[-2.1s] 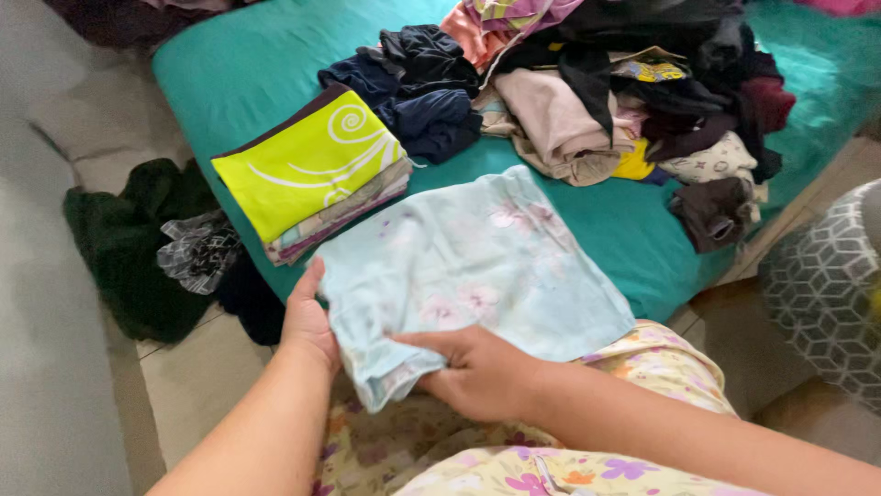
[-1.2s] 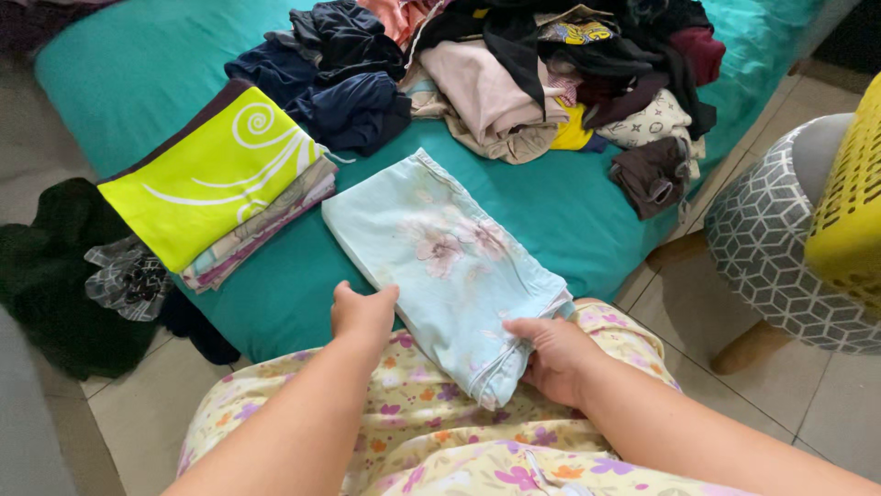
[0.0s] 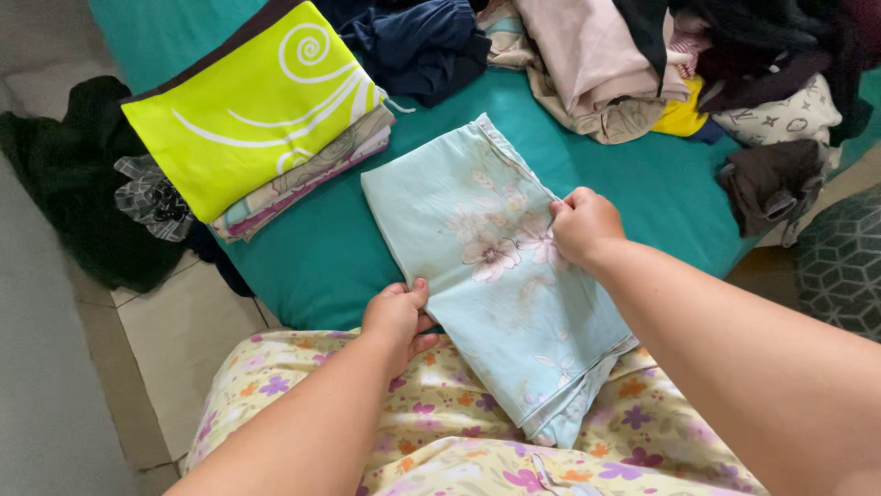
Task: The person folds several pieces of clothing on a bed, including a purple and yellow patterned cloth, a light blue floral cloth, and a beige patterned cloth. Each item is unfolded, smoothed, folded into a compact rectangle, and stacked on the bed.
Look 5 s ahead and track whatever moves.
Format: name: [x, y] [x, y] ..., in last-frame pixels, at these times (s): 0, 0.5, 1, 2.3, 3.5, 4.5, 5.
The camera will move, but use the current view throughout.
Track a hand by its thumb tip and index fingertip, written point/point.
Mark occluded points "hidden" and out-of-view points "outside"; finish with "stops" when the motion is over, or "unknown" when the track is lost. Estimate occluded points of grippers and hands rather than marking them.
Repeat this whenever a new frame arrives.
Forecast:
light blue floral cloth: [496, 269] [516, 217] [475, 247] [477, 249] [490, 296] [532, 484] [544, 433]
left hand: [427, 280]/[432, 292] [399, 175]/[419, 174] [402, 291]/[403, 295] [474, 257]/[454, 200] [388, 303]/[416, 285] [260, 426]/[428, 379] [265, 399]/[422, 323]
right hand: [552, 207]/[560, 218] [562, 117]/[532, 119] [556, 259]/[548, 268] [482, 230]/[515, 180] [586, 266]/[556, 266] [742, 308]/[620, 261] [795, 186]/[692, 207]

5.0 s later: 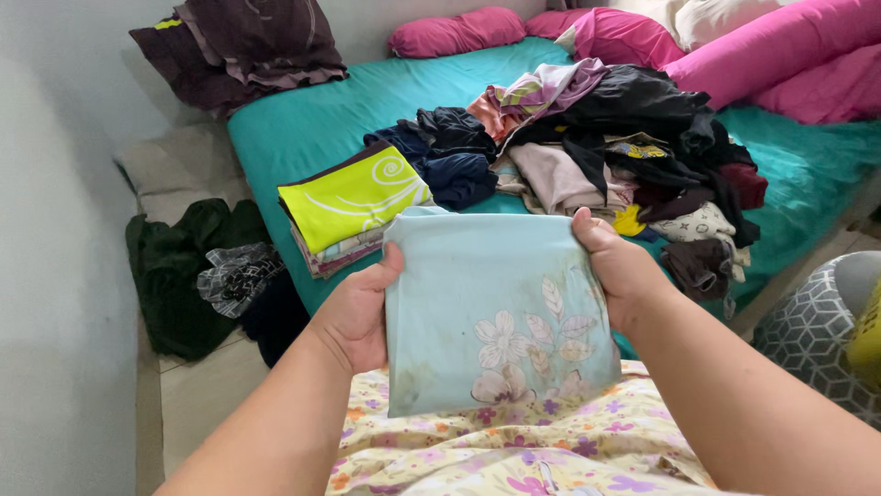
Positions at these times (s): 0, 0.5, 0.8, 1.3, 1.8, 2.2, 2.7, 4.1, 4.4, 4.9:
light blue floral cloth: [496, 311] [494, 296] [513, 287] [507, 296] [509, 334] [500, 305] [482, 327] [516, 313] [519, 309] [516, 323]
left hand: [398, 240]/[446, 249] [433, 266]/[418, 216] [433, 298]/[415, 257] [405, 263]/[397, 251] [464, 270]/[464, 253] [421, 267]/[426, 238] [394, 229]/[407, 206] [367, 278]/[349, 277] [347, 277]/[337, 269] [376, 242]/[398, 253]
right hand: [582, 208]/[556, 223] [561, 233]/[549, 219] [574, 237]/[578, 209] [595, 222]/[588, 226] [481, 296]/[472, 275] [509, 246]/[531, 238] [573, 340]/[564, 330] [642, 272]/[657, 229] [649, 288]/[646, 238] [663, 267]/[643, 258]

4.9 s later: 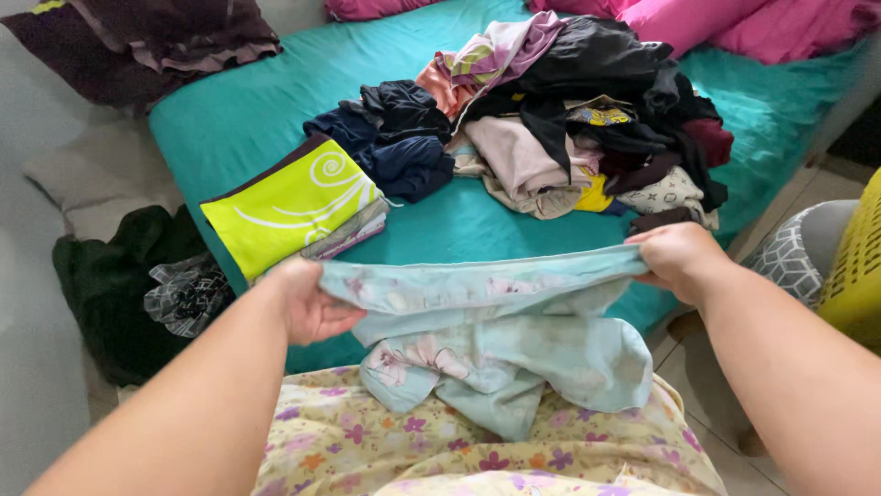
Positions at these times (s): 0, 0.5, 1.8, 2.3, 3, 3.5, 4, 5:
light blue floral cloth: [496, 328] [481, 75] [489, 269] [491, 268] [488, 266] stops
left hand: [334, 257]/[360, 266] outside [354, 356]/[347, 345] [402, 358]/[393, 368] [436, 367]/[412, 351] [431, 336]/[392, 317] [431, 367]/[417, 340] [416, 312]/[401, 311]
right hand: [645, 251]/[624, 242] [766, 65]/[751, 50] [650, 358]/[658, 353] [523, 401]/[525, 394] [549, 337]/[557, 328] [597, 336]/[601, 328] [597, 327]/[594, 322] [562, 335]/[568, 321]

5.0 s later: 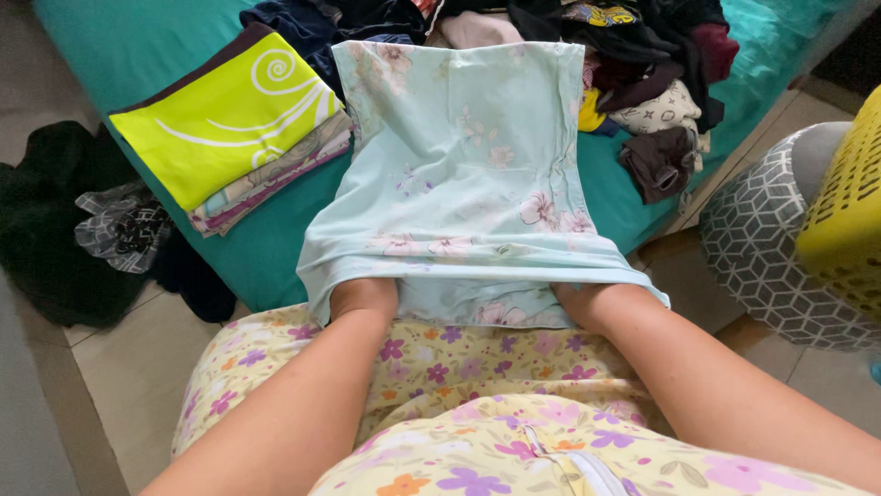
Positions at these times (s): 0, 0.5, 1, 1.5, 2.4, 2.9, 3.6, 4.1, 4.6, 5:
light blue floral cloth: [463, 190] [459, 188] [465, 190] [464, 189] [473, 190] [483, 279] [468, 255] [484, 269] [494, 111] [486, 116]
left hand: [385, 251]/[368, 248] [370, 284]/[360, 271] [348, 337]/[364, 291] [313, 335]/[319, 283] [291, 306]/[285, 289] [199, 312]/[236, 311] [318, 281]/[327, 305] [351, 321]/[360, 314] [261, 116]/[261, 84] outside/[171, 8]
right hand: [549, 273]/[556, 257] [557, 313]/[563, 284] [595, 340]/[597, 302] [642, 332]/[633, 298] [685, 263]/[685, 258] [778, 258]/[713, 229] [639, 285]/[619, 287] [653, 318]/[628, 296] [763, 81]/[719, 72] outside

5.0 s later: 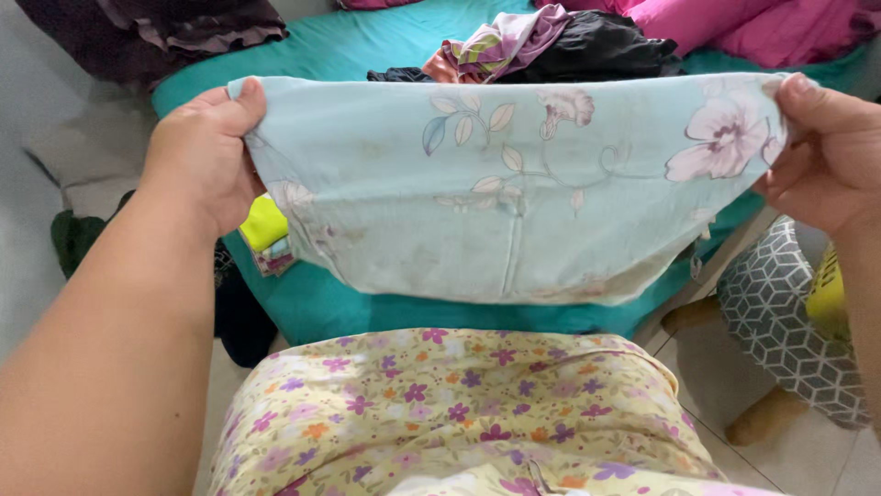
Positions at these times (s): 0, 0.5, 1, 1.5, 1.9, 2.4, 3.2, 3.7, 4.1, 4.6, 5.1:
light blue floral cloth: [507, 186] [481, 116] [473, 315] [475, 304] [458, 352] [455, 352] [470, 348] [474, 341] [465, 333] [461, 325] [465, 335]
left hand: [261, 100]/[290, 109] [231, 2]/[240, 7] [337, 370]/[335, 385] [291, 338]/[299, 345] [301, 362]/[291, 371] [350, 274]/[346, 249] [370, 258]/[357, 261] [371, 292]/[361, 287] [355, 260]/[326, 232] [337, 368]/[313, 361] [320, 399]/[307, 416]
right hand: [765, 89]/[721, 111] [768, 31]/[735, 29] [645, 344]/[638, 354] [677, 313]/[660, 323] [623, 326]/[626, 348] [547, 298]/[564, 280] [567, 257]/[572, 257] [566, 240]/[557, 247] [565, 231]/[588, 223] [582, 359]/[595, 371] [628, 369]/[629, 367]

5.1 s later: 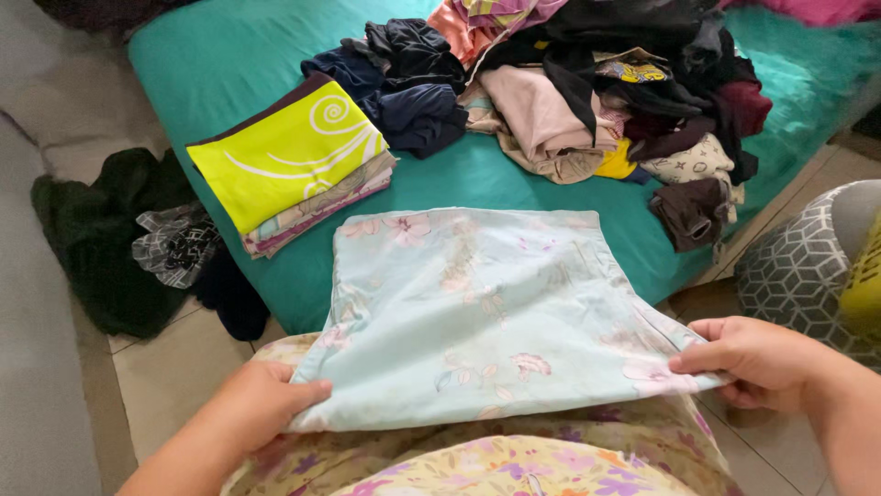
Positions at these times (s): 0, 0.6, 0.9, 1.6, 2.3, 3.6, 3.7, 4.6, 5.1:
light blue floral cloth: [485, 320] [477, 347] [483, 340] [488, 340] [502, 95] [510, 310] [508, 312] [447, 306] [442, 292]
left hand: [330, 387]/[317, 403] [347, 259]/[333, 264] [362, 250]/[349, 241] [370, 232]/[360, 222] [286, 25]/[290, 11] [383, 380]/[379, 366] [387, 389]/[389, 356] [397, 364]/[412, 368] [417, 355]/[421, 348]
right hand: [664, 363]/[664, 360] [593, 250]/[596, 249] [582, 248]/[588, 234] [587, 243]/[599, 238] [745, 71]/[718, 60] [686, 328]/[706, 304] [655, 292]/[681, 264] [463, 419]/[440, 367] [464, 422]/[446, 344]

